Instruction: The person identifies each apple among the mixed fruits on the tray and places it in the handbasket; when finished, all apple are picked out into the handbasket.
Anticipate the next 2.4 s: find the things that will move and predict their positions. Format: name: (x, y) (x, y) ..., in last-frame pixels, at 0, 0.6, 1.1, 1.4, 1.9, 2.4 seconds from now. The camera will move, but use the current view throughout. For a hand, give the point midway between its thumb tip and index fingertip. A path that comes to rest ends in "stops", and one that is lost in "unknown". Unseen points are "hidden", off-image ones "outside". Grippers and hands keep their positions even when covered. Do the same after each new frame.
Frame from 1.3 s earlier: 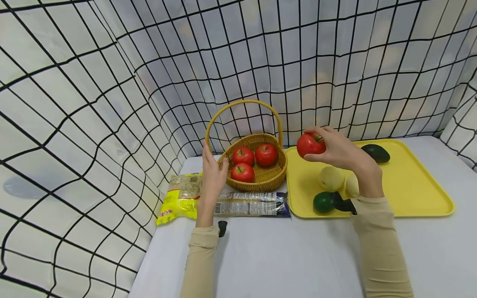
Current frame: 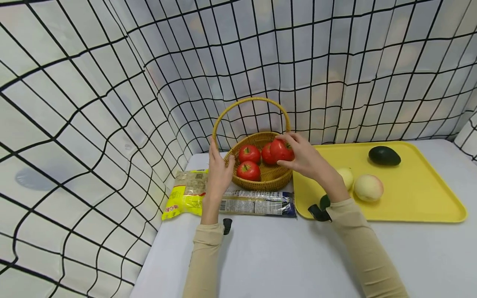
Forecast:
red apple: (282, 151) (276, 160) (275, 165) stops
right hand: (267, 151) (262, 160) (261, 164) (263, 164) stops

